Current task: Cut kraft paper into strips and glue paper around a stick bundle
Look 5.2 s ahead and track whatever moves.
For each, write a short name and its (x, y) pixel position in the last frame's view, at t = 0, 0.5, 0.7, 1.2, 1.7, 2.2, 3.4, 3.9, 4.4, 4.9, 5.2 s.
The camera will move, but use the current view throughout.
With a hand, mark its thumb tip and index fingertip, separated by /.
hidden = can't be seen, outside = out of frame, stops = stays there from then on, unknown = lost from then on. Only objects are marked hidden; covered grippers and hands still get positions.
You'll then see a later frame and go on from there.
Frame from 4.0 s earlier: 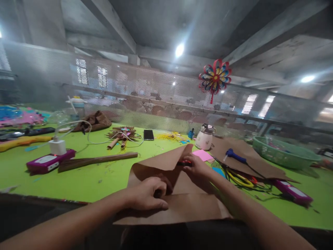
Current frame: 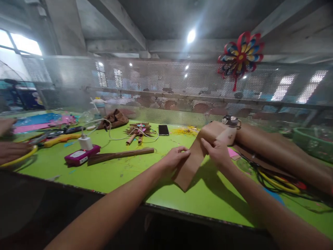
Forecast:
kraft paper strip: (197, 154) (198, 154) (191, 153) (185, 166) (190, 163) (193, 160) (193, 150) stops
left hand: (194, 154)/(190, 156) (191, 158)/(190, 158) (190, 155)/(192, 156) (191, 155)/(192, 159) (191, 162)/(189, 159) (192, 161)/(189, 161) (186, 153)/(181, 146) (186, 151)/(180, 142) (185, 153)/(181, 147) (180, 150)/(177, 150) (179, 149)/(177, 149)
right hand: (201, 141)/(209, 153) (205, 154)/(201, 157) (199, 157)/(191, 153) (197, 159)/(187, 152) (203, 155)/(197, 146) (201, 152)/(201, 143) (205, 147)/(206, 142) (205, 148)/(206, 143) (207, 149)/(206, 149) (205, 152)/(207, 155) (203, 153)/(210, 159)

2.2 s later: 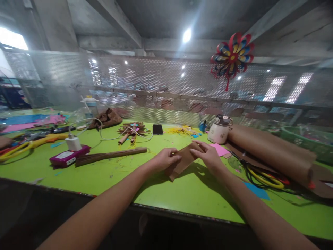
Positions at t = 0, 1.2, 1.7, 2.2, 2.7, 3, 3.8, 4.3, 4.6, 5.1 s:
kraft paper strip: (184, 159) (184, 149) (185, 149) (184, 150) (182, 151) (183, 151) (183, 152) (182, 147) stops
left hand: (182, 160)/(180, 160) (177, 152)/(172, 145) (177, 150)/(172, 141) (176, 152)/(172, 146) (171, 149)/(169, 149) (170, 148)/(169, 148) (172, 147)/(169, 147) (171, 143)/(168, 144) (171, 143)/(168, 143) (173, 144)/(172, 146)
right hand: (191, 150)/(192, 142) (196, 146)/(197, 141) (196, 147)/(197, 142) (197, 148)/(197, 148) (195, 151)/(198, 153) (194, 151)/(201, 158) (195, 152)/(196, 155) (194, 148)/(201, 157) stops

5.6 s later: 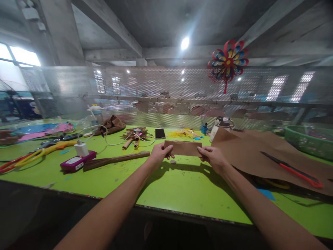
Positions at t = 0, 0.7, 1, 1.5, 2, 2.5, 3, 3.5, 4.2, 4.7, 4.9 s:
kraft paper strip: (183, 148) (183, 148) (184, 150) (181, 146) (182, 145) (182, 144) (183, 145) (179, 143) (176, 151) stops
left hand: (174, 147)/(173, 149) (173, 147)/(169, 151) (175, 147)/(171, 152) (173, 146)/(169, 149) (170, 143)/(170, 147) (170, 142)/(169, 147) (170, 141)/(168, 148) (178, 147)/(177, 144) (177, 146)/(175, 145) (176, 144)/(178, 144) (175, 144)/(179, 145)
right hand: (198, 149)/(202, 155) (198, 145)/(202, 155) (200, 145)/(203, 153) (194, 150)/(197, 156) (196, 148)/(198, 154) (198, 147)/(199, 154) (196, 149)/(200, 156) (193, 149)/(195, 156) (186, 158)/(192, 162) (180, 163)/(192, 168) (179, 166)/(189, 171)

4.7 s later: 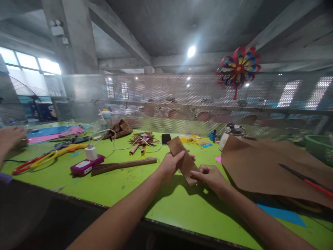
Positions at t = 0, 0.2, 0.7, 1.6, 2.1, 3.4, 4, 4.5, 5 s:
left hand: (186, 152)/(188, 152) (186, 151)/(189, 152) (185, 151)/(190, 153) (180, 146)/(187, 149) (179, 145)/(186, 148) (178, 145)/(187, 147) (177, 145)/(187, 147) (174, 142)/(183, 143) (175, 144)/(183, 145)
right hand: (191, 173)/(203, 179) (189, 175)/(200, 182) (189, 176)/(192, 183) (189, 178)/(192, 183) (188, 178)/(191, 185) (187, 178)/(190, 184) (186, 184)/(191, 188) (190, 176)/(188, 184) (190, 172)/(193, 182)

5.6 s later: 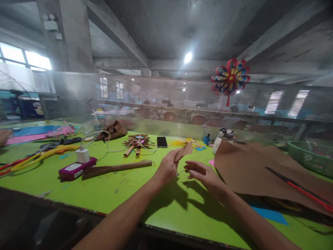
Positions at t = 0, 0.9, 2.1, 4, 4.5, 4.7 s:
kraft paper strip: (184, 152) (195, 165) (194, 184) (185, 179) (187, 181) (190, 185)
large kraft paper sheet: (262, 169) (262, 169) (272, 160) (285, 170) stops
left hand: (181, 157)/(185, 150) (189, 168)/(187, 167) (199, 175)/(203, 176) (191, 172)/(195, 172) (191, 171)/(195, 171) (194, 177)/(197, 178)
right hand: (189, 174)/(185, 165) (197, 165)/(202, 169) (276, 185)/(263, 173) unknown

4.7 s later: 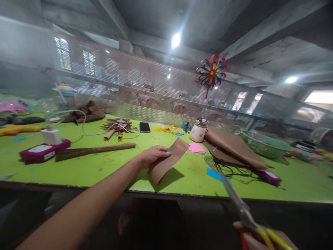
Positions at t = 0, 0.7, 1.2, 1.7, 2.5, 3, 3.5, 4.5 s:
kraft paper strip: (169, 160) (172, 162) (172, 172) (172, 174) (177, 185) (168, 168) (166, 158) (168, 164)
yellow and red scissors: hidden (215, 184) (216, 188) (215, 190) (214, 193) (205, 175) (193, 170) (194, 171)
left hand: (173, 154)/(175, 155) (176, 156)/(178, 159) (179, 163)/(181, 164) (178, 164)/(181, 167) (184, 175)/(185, 178) (175, 158)/(177, 160) (170, 146)/(171, 150) (167, 149)/(167, 143)

